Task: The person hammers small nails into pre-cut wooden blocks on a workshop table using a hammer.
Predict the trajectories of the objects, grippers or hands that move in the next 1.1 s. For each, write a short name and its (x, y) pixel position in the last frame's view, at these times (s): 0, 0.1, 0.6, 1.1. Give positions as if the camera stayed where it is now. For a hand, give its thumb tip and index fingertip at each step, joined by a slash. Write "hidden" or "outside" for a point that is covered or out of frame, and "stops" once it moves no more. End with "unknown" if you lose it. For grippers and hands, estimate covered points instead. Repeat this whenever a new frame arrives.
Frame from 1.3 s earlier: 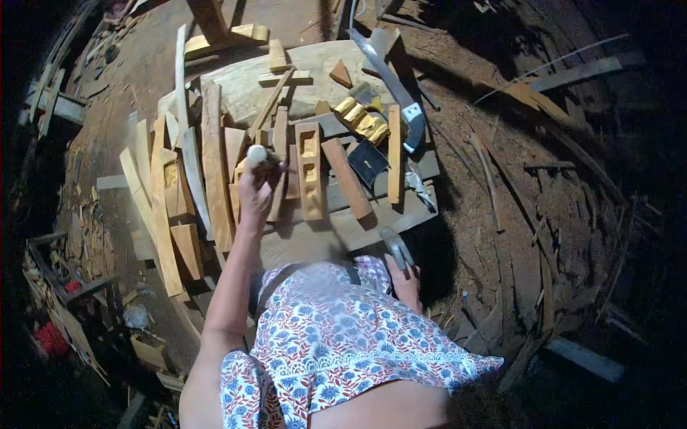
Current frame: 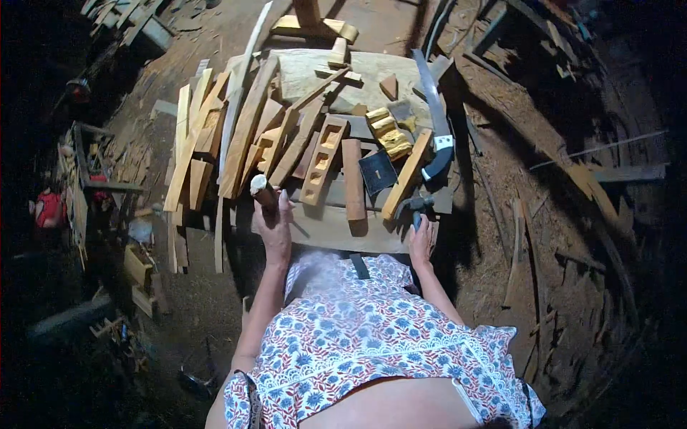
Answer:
wooden-handled chisel: (267, 199) (263, 200) (265, 203) (294, 156)
dark flat rectangular plate: (377, 172) (377, 172) (377, 171) (398, 186)
left hand: (283, 198)/(276, 191) (279, 198)/(275, 193) (281, 198)/(277, 197) (300, 142)/(289, 144)
right hand: (414, 226)/(423, 216) (415, 227)/(423, 216) (376, 200)/(384, 187) (407, 200)/(410, 196)

